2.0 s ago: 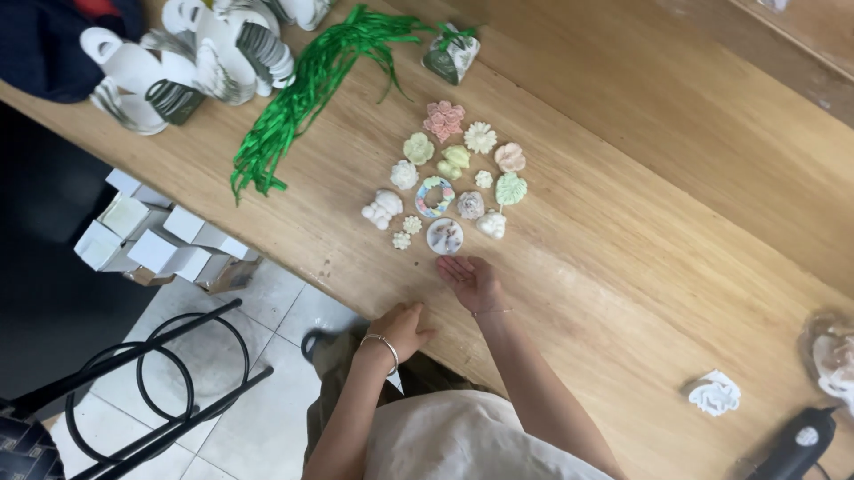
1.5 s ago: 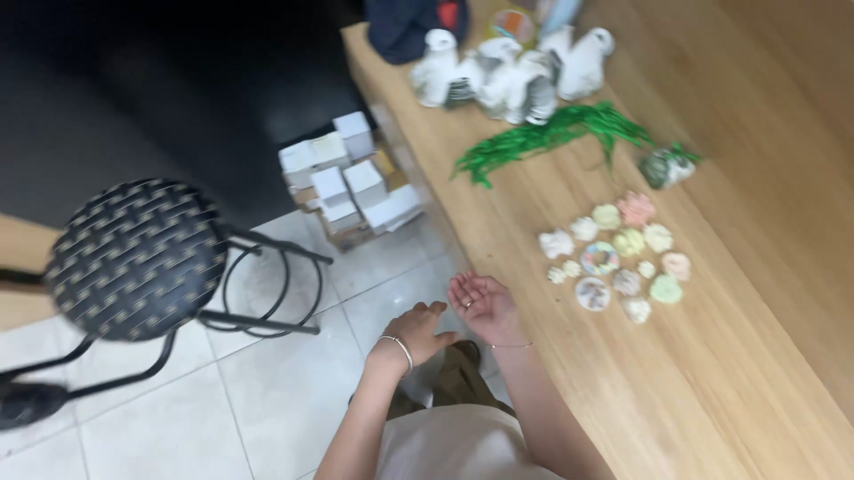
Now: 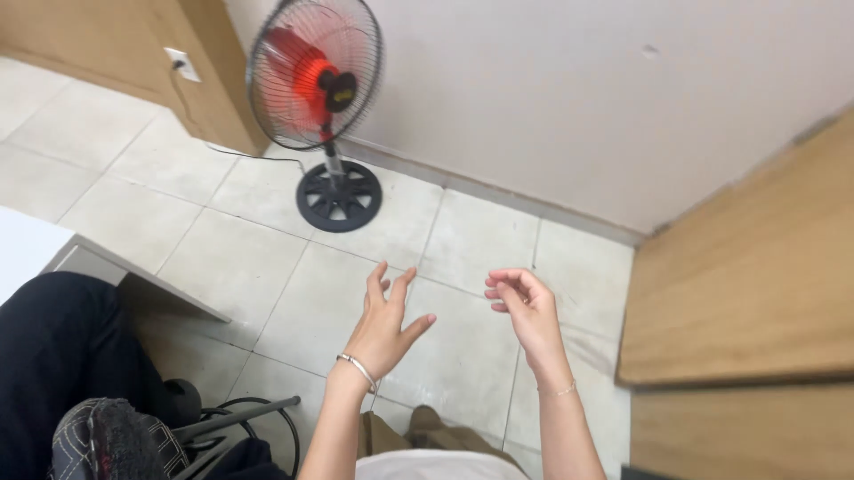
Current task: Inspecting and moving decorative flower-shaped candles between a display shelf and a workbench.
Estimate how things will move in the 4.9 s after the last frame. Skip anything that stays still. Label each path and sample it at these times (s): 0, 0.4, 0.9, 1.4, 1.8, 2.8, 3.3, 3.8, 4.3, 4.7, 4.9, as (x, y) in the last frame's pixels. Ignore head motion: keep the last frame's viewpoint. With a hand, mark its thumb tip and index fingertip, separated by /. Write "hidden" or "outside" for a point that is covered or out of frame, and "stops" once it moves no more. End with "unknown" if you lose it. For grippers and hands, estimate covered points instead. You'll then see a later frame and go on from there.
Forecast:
left hand: (433, 320)/(412, 269) (324, 239)/(292, 214) (162, 119)/(128, 107) (11, 12)/outside outside outside outside outside outside outside outside
right hand: (500, 281)/(492, 274) (364, 194)/(356, 196) (181, 87)/(178, 94) (65, 20)/(62, 28) outside outside outside outside outside outside outside

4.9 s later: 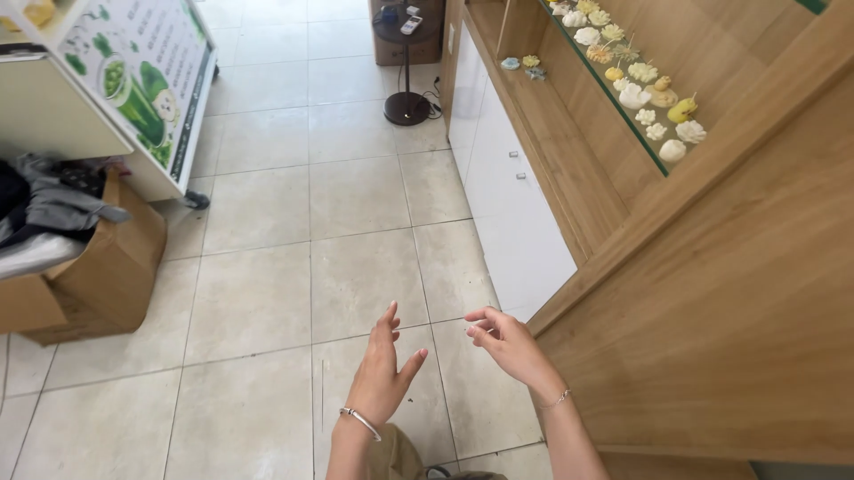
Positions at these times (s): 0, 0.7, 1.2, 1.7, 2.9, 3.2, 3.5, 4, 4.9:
light blue hollow star candle: (535, 73) (535, 73) (535, 73) (535, 73) (531, 55) (520, 18) (516, 2) (512, 32) (489, 191)
left hand: (426, 352)/(391, 302) (414, 126)/(410, 108) (433, 74)/(428, 60) (468, 50)/(467, 42) (484, 32)/(502, 26) (496, 23)/(526, 8) (499, 7)/outside (506, 41)/(519, 40) (496, 191)/(504, 212)
right hand: (471, 329)/(466, 321) (449, 140)/(452, 143) (490, 93)/(505, 91) (516, 88)/(527, 90) (522, 59)/(539, 60) (510, 26)/(529, 21) (505, 12)/(525, 7) (499, 31)/(524, 28) (468, 183)/(488, 207)

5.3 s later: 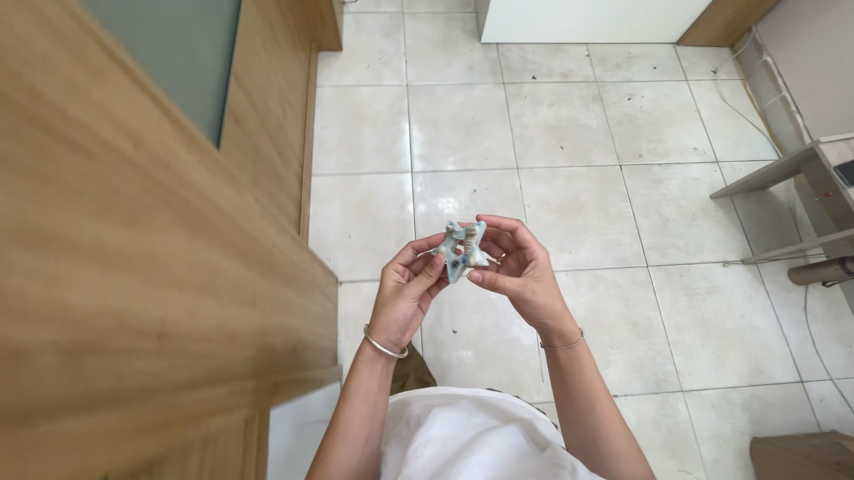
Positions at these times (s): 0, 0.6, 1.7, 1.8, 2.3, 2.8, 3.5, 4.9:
light blue hollow star candle: (460, 249) (465, 70) outside outside outside outside outside outside
left hand: (438, 258)/(446, 237) (452, 86)/(449, 74) outside outside outside outside outside outside
right hand: (471, 275)/(477, 219) (468, 77)/(475, 46) outside outside outside outside outside outside

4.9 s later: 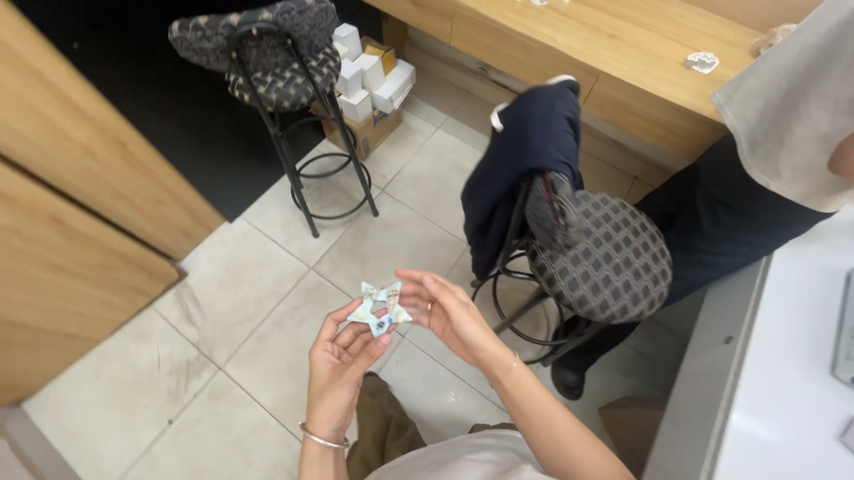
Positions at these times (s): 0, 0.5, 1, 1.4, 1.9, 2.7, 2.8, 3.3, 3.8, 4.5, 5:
light blue hollow star candle: (380, 308) (344, 193) (391, 86) (448, 39) outside outside outside (559, 12) (561, 1) (559, 4) outside
left hand: (383, 338)/(365, 301) (345, 220)/(341, 189) (389, 107)/(382, 81) (442, 59)/(440, 39) (514, 2)/outside outside outside outside/(532, 4) (543, 4)/(532, 9) (545, 1)/(533, 7) outside/(521, 2)
right hand: (427, 275)/(397, 269) (375, 183)/(356, 185) (414, 83)/(402, 85) (467, 41)/(459, 41) (535, 0)/outside outside outside (560, 21)/(566, 17) (555, 11)/(567, 6) (553, 19)/(567, 10) (559, 14)/(569, 7)

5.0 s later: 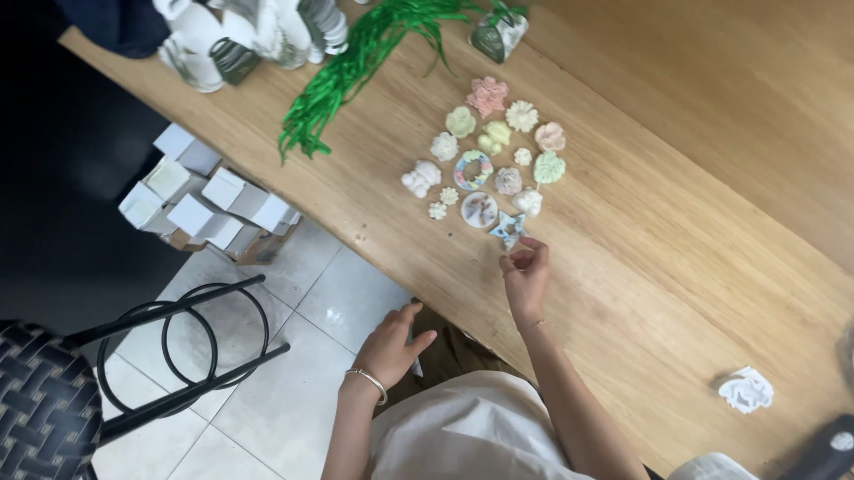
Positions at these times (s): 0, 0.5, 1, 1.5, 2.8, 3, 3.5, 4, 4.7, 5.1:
left hand: (432, 333)/(415, 305) outside/(229, 455) outside outside outside outside outside outside outside outside
right hand: (504, 257)/(523, 241) (254, 395)/(244, 385) outside outside outside outside outside outside outside outside

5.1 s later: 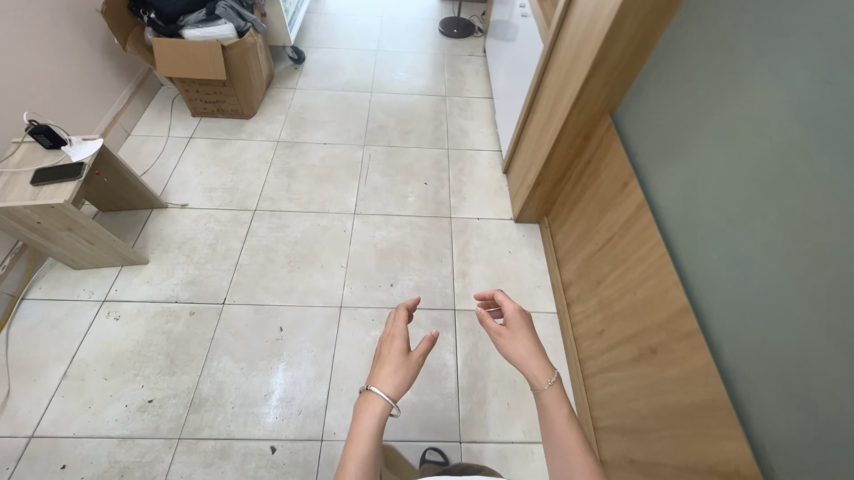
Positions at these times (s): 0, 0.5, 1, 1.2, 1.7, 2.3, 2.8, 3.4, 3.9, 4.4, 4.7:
left hand: (436, 333)/(416, 301) (414, 173)/(402, 154) (422, 83)/(416, 72) (436, 59)/(431, 50) (461, 2)/outside outside outside outside outside outside outside
right hand: (476, 310)/(476, 301) (447, 173)/(447, 169) (450, 94)/(452, 95) (466, 68)/(467, 71) (484, 1)/(483, 2) outside outside outside outside outside outside

